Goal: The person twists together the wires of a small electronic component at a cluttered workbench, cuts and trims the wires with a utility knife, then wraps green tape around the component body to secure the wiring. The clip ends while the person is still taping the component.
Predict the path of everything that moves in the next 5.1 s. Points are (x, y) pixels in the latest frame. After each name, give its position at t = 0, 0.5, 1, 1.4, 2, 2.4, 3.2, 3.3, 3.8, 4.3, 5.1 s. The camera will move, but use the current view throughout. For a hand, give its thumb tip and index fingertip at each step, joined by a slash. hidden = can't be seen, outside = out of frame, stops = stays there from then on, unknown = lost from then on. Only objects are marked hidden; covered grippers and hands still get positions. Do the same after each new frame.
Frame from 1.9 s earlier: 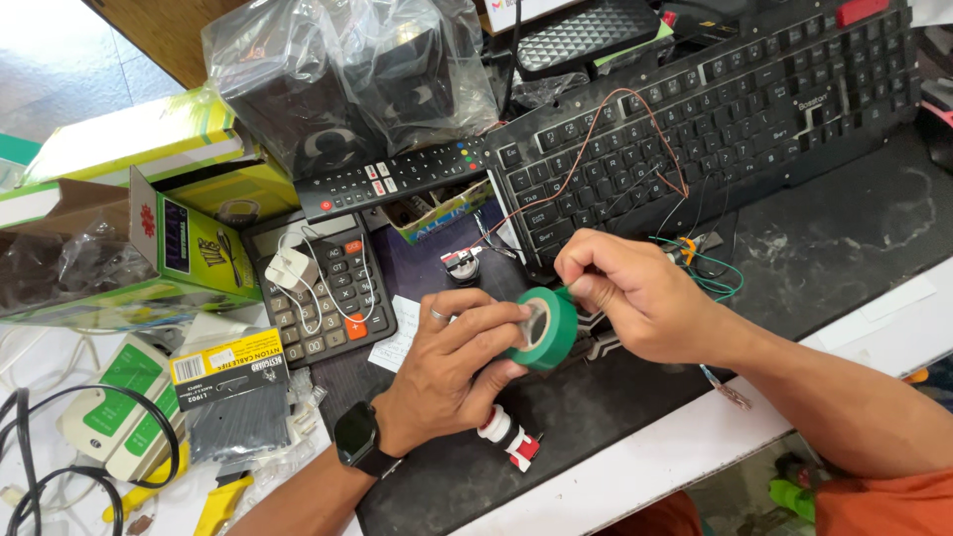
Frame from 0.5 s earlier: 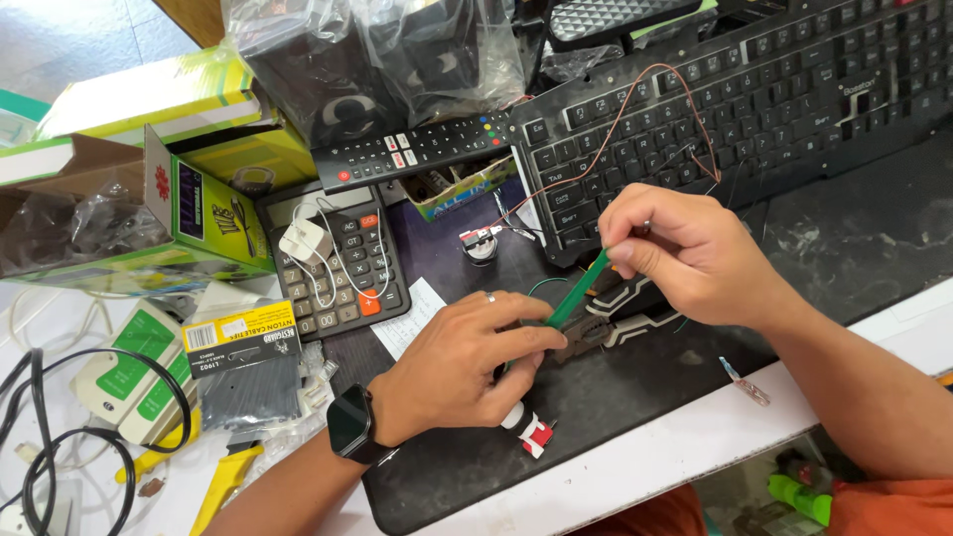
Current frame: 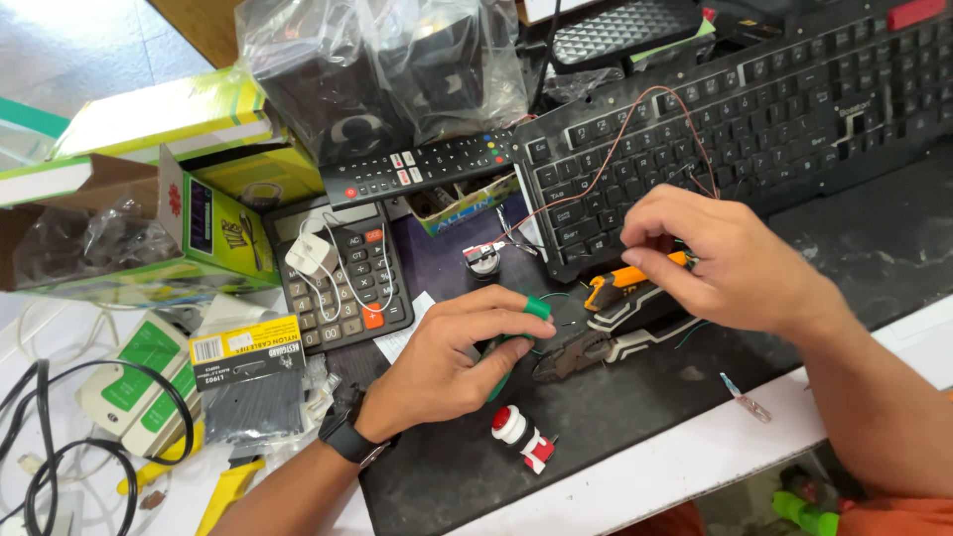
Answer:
green tape roll: (499, 365) (504, 361) (522, 367) (502, 357) (507, 356) (502, 357) (512, 364) (512, 364) (516, 366) stops
orange and black utility knife: (637, 278) (636, 284) (630, 289) (648, 239) (686, 252) (669, 271) (635, 313) (632, 319) (615, 339) (634, 340) (665, 362)
left hand: (520, 349)/(548, 332) (515, 345)/(540, 316) (507, 336)/(534, 311) (490, 321)/(510, 290) (505, 315)/(517, 278) (500, 311)/(511, 268) (515, 319)/(526, 272) (517, 318)/(527, 271) (518, 319)/(526, 275) (520, 321)/(528, 275) (525, 327)/(532, 279)
right hand: (628, 264)/(631, 245) (630, 306)/(607, 270) (632, 304)/(614, 270) (652, 265)/(647, 224) (699, 261)/(677, 214) (686, 290)/(660, 243) (652, 342)/(634, 301) (651, 347)/(631, 306) (638, 369)/(615, 331) (651, 372)/(630, 331) (680, 388)/(666, 344)

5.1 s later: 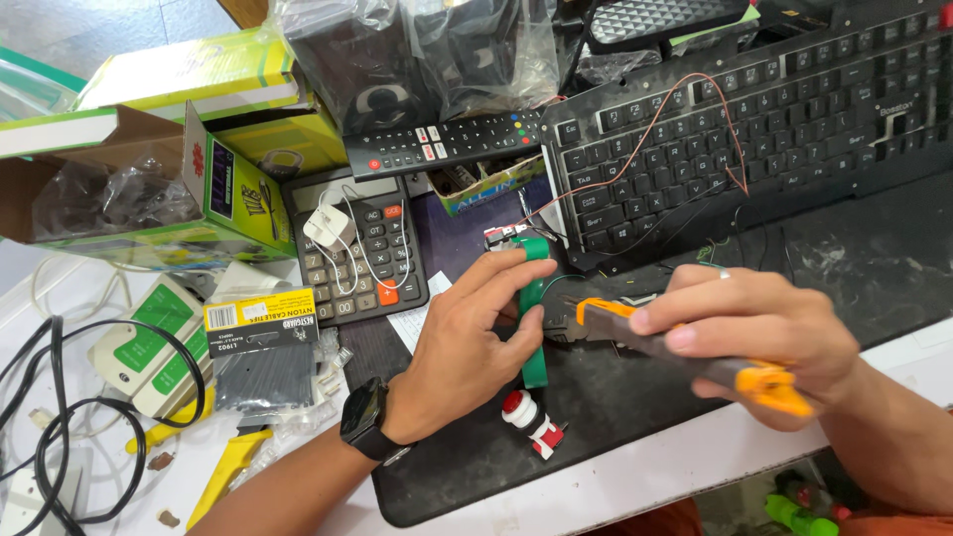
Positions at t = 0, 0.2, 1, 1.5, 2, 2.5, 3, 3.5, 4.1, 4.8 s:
green tape roll: (533, 356) (533, 356) (532, 353) (523, 350) (527, 351) (531, 352) (507, 348) (483, 345) stops
orange and black utility knife: (685, 353) (662, 357) (715, 351) (594, 317) (571, 294) stops
strip of green tape: hidden hidden (526, 251) (555, 303) (584, 305) (634, 257) (591, 225) (565, 237) (545, 257) (552, 251)
left hand: (539, 313)/(549, 265) (539, 314)/(548, 264) (540, 314)/(538, 235) (539, 347)/(542, 272) (533, 357)/(577, 332) (540, 336)/(552, 260) (497, 320)/(511, 276) (478, 272)/(479, 223) (493, 256)/(502, 234) (509, 266)/(516, 191)
right hand: (695, 381)/(685, 336) (671, 384)/(660, 347) (688, 372)/(672, 317) (577, 348)/(556, 299) (591, 316)/(564, 303) (671, 262)/(639, 249) (654, 260)/(614, 244) (622, 282)/(582, 252) (604, 278)/(570, 271) (599, 265)/(567, 261)

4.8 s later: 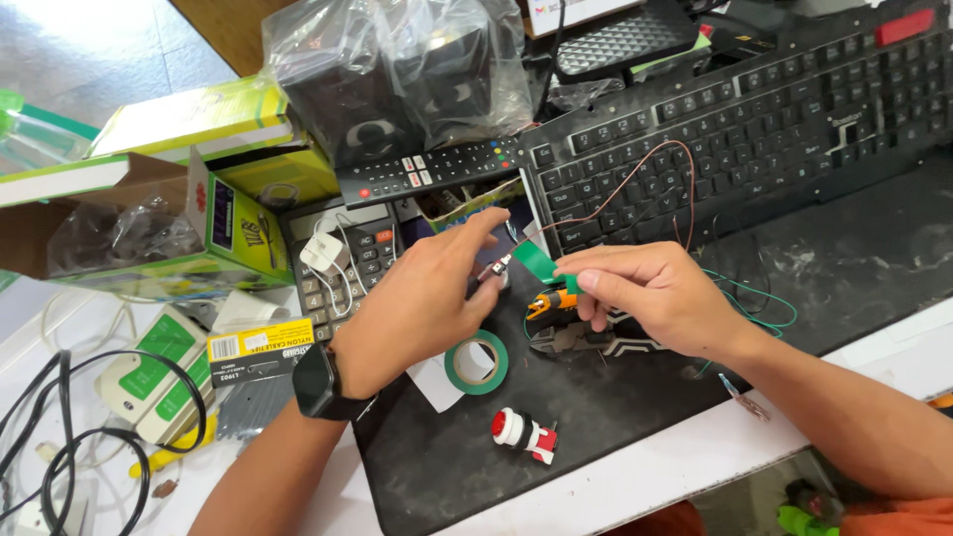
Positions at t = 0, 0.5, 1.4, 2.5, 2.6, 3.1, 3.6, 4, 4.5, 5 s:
strip of green tape: (542, 268) (553, 288) (562, 269) (539, 279) (540, 279) (536, 285) (530, 287) (527, 284) (525, 272) (518, 270)
left hand: (500, 284)/(503, 212) (495, 259)/(507, 219) (511, 244)/(521, 226) (513, 251)/(522, 240) (515, 252)/(521, 241) (516, 259)/(518, 243) (509, 260)/(518, 245) (503, 261)/(509, 247) (503, 252)/(504, 234) (491, 243)/(489, 234)
right hand: (587, 279)/(557, 277) (604, 283)/(577, 292) (609, 265)/(582, 272) (585, 293)/(556, 288) (584, 293)/(556, 289) (582, 302)/(553, 299) (577, 309)/(548, 303) (573, 309)/(545, 299) (563, 307)/(532, 277) (562, 315)/(527, 280)

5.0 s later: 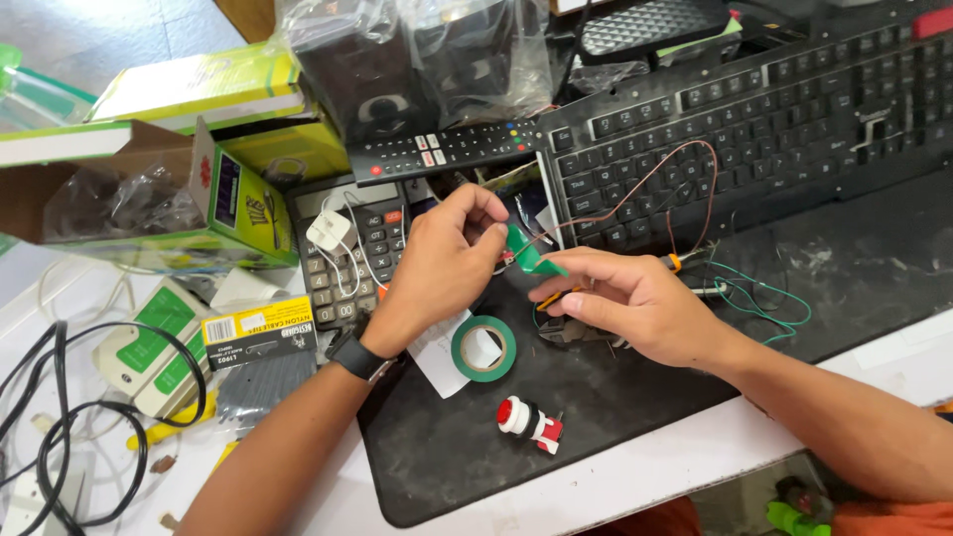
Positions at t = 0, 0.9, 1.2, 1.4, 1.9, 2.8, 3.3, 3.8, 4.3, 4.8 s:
strip of green tape: (527, 256) (513, 265) (511, 269) (511, 270) (511, 263) (512, 262) (516, 264) (515, 256) (520, 259) (523, 252)
left hand: (501, 228)/(498, 219) (499, 230)/(493, 212) (496, 236)/(493, 223) (494, 237)/(490, 223) (484, 246)/(483, 217) (491, 259)/(485, 240) (496, 257)/(493, 241) (498, 259)/(499, 228) (498, 254)/(502, 234) (488, 258)/(507, 226)
right hand: (570, 303)/(536, 266) (553, 320)/(523, 278) (549, 326)/(519, 285) (553, 324)/(522, 285) (553, 323)/(523, 282) (556, 323)/(523, 282) (553, 322)/(523, 281) (556, 316)/(525, 278) (560, 311)/(528, 277) (564, 308)/(531, 264)

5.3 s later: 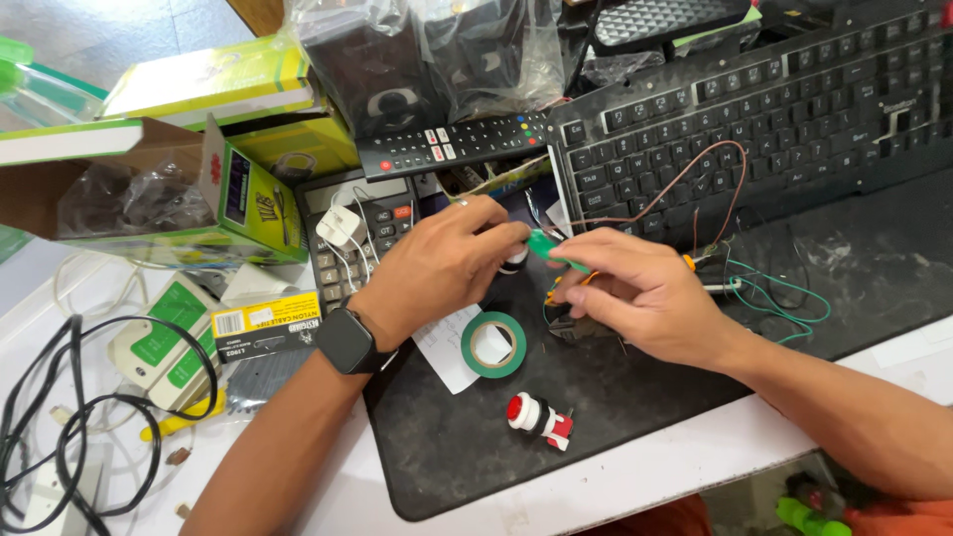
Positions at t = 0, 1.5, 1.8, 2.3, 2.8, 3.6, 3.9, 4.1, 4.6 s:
strip of green tape: (545, 249) (534, 208) (535, 200) (526, 213) (536, 232) (552, 229) (553, 229) (559, 235) (559, 235)
white and black push button with wires: (514, 258) (515, 258) (518, 260) (523, 260) (530, 280) (538, 281) stops
left hand: (511, 257)/(521, 234) (504, 257)/(523, 242) (516, 262)/(521, 237) (505, 240)/(511, 213) (515, 260)/(525, 223) (522, 263)/(532, 226) (523, 260)/(530, 223) (523, 260)/(531, 223) (534, 261)/(536, 222)
right hand: (576, 296)/(553, 259) (540, 189)/(537, 179) (543, 182)/(541, 163) (589, 224)/(570, 209) (593, 249)/(560, 242) (584, 236)/(570, 226) (587, 240)/(570, 227) (585, 240)/(572, 225) (574, 242)/(575, 223)

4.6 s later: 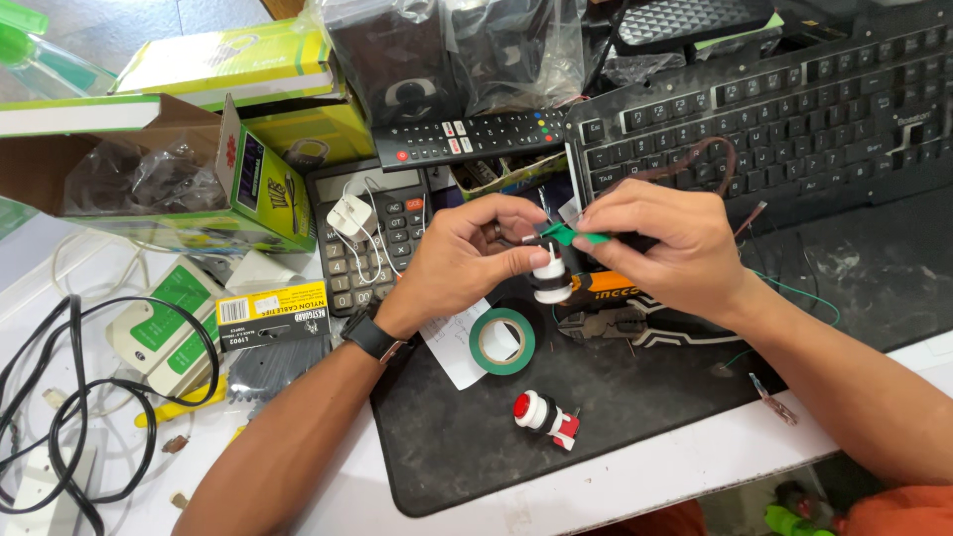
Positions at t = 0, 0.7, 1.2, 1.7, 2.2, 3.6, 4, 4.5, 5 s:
strip of green tape: (567, 235) (567, 261) (582, 255) (577, 253) (571, 252) (533, 223) (548, 217) (548, 240) (562, 242)
white and black push button with wires: (551, 278) (547, 285) (547, 274) hidden hidden (506, 266) (511, 288) (522, 289) (531, 298)
left hand: (540, 260)/(544, 222) (548, 273)/(551, 243) (558, 291)/(558, 262) (529, 290)/(568, 276) (527, 291)/(556, 277) (498, 231)/(508, 219) (509, 245)/(525, 238) (516, 251)/(529, 238) (523, 263)/(535, 247)
right hand: (583, 242)/(585, 223) (592, 262)/(576, 255) (579, 256)/(581, 243) (576, 231)/(581, 227) (572, 226)/(573, 225) (583, 254)/(568, 239) (582, 268)/(567, 255) (592, 266)/(565, 253) (589, 247)/(584, 234)

